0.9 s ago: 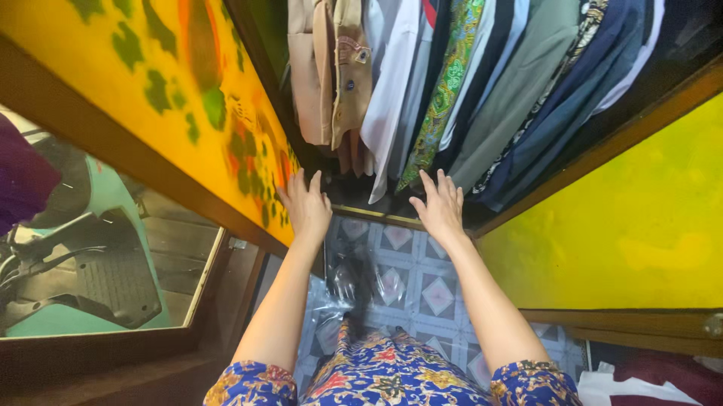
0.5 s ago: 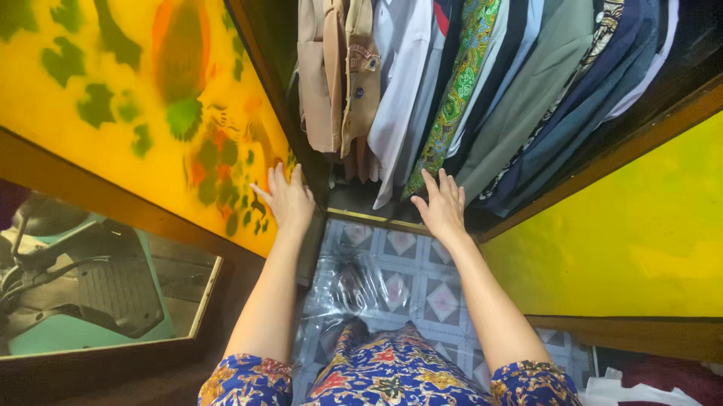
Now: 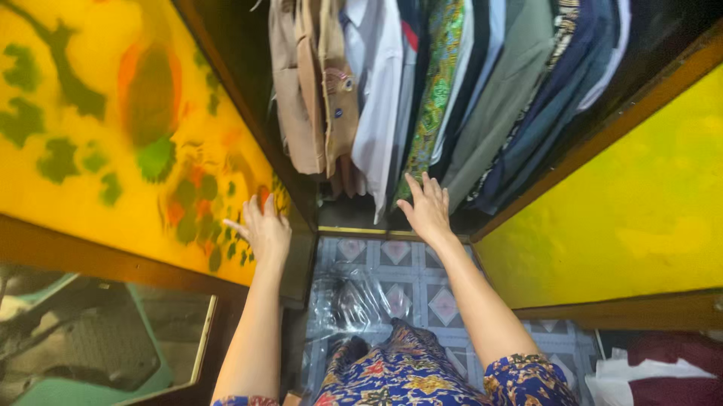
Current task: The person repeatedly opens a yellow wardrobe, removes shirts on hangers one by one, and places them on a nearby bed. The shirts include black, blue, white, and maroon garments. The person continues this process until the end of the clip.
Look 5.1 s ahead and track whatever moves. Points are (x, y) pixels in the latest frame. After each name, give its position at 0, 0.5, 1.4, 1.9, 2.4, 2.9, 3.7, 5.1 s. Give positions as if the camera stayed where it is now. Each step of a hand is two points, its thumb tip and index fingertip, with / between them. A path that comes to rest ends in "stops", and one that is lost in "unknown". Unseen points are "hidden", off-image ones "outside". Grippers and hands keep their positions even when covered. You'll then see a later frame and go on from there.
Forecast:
orange-yellow wardrobe door with painted pattern: (141, 152) (234, 246) stops
lavender and black shirts on pink and black hangers: (608, 62) (608, 62) (608, 62) (545, 41) (503, 47) (513, 48) (575, 176) outside
left hand: (280, 218)/(269, 197) (335, 220)/(330, 197) (493, 135)/(507, 101) (424, 119)/(427, 76) (393, 127)/(400, 92) (392, 130)/(401, 91) (449, 172)/(464, 149) (720, 315)/(722, 300)
right hand: (399, 202)/(409, 173) (418, 200)/(427, 171) (560, 70)/(582, 36) (493, 36)/outside (470, 6)/outside outside (564, 155)/(570, 145) outside

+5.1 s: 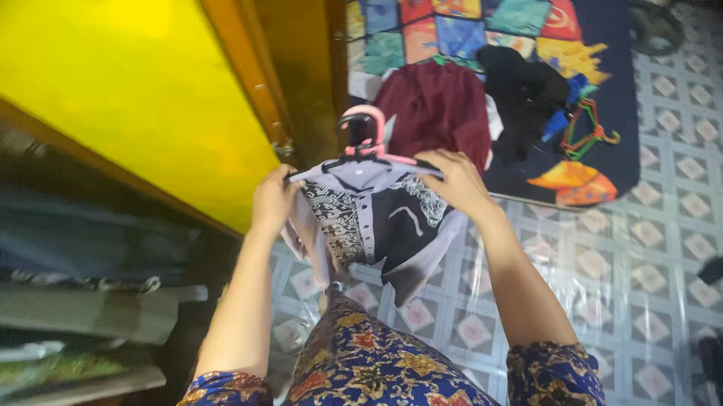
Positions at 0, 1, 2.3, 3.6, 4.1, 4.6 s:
lavender and black shirts on pink and black hangers: (367, 220) (425, 158) (407, 123) (393, 189) stops
left hand: (302, 182)/(293, 174) (361, 136)/(356, 113) (354, 149)/(343, 127) (251, 352)/(220, 350) (223, 403)/(187, 399) (191, 389)/(154, 379)
right hand: (423, 179)/(421, 159) (474, 129)/(487, 117) (410, 124)/(408, 96) (275, 270)/(247, 250) (232, 309)/(200, 292) (169, 307)/(134, 288)

